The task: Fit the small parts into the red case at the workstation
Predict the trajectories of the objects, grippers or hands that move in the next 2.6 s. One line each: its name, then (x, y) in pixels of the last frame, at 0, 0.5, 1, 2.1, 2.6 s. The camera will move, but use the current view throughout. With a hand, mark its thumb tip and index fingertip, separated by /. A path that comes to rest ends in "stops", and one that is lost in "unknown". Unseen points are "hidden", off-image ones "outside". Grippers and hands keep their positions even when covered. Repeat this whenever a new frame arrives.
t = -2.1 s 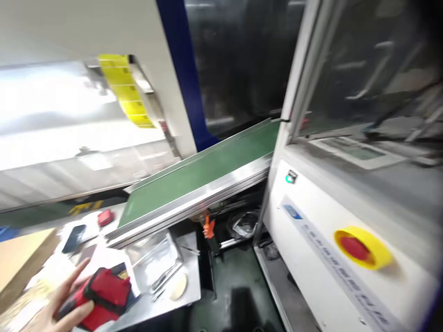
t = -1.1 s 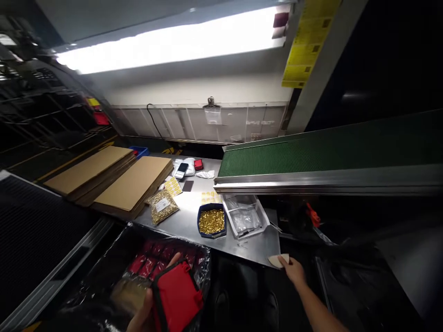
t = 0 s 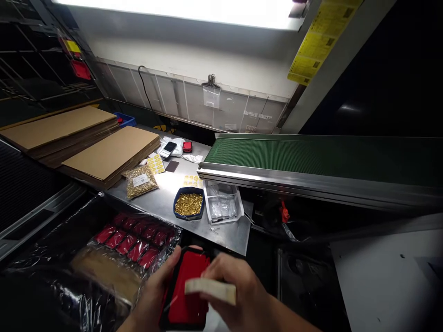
red and black plastic case: (188, 290) (182, 276) (170, 266) (194, 248) (186, 244)
beige half-round pad: (210, 290) (213, 272) (242, 231) (237, 229) (237, 229)
left hand: (184, 250)/(198, 248) (181, 241)/(197, 243) (162, 234)/(186, 236) (171, 236)/(176, 228) (178, 255)/(193, 222)
right hand: (207, 296)/(206, 286) (208, 279)/(209, 272) (237, 229)/(237, 233) (199, 245)/(203, 230) (197, 242)/(200, 228)

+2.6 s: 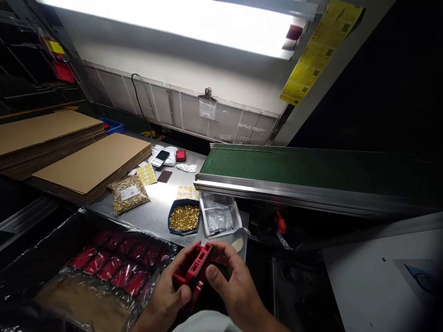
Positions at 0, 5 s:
right hand: (210, 268)/(208, 249) (237, 326)/(231, 297)

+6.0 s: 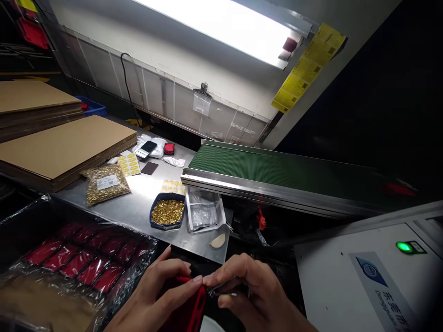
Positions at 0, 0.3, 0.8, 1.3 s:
metal nail clipper: (221, 290) (225, 280) (224, 282) (221, 284)
left hand: (174, 307)/(196, 280) (173, 296)/(202, 279) (171, 289)/(198, 277) (169, 295)/(194, 277)
right hand: (223, 305)/(216, 284) (228, 290)/(227, 272) (226, 299)/(226, 275) (224, 299)/(226, 275)

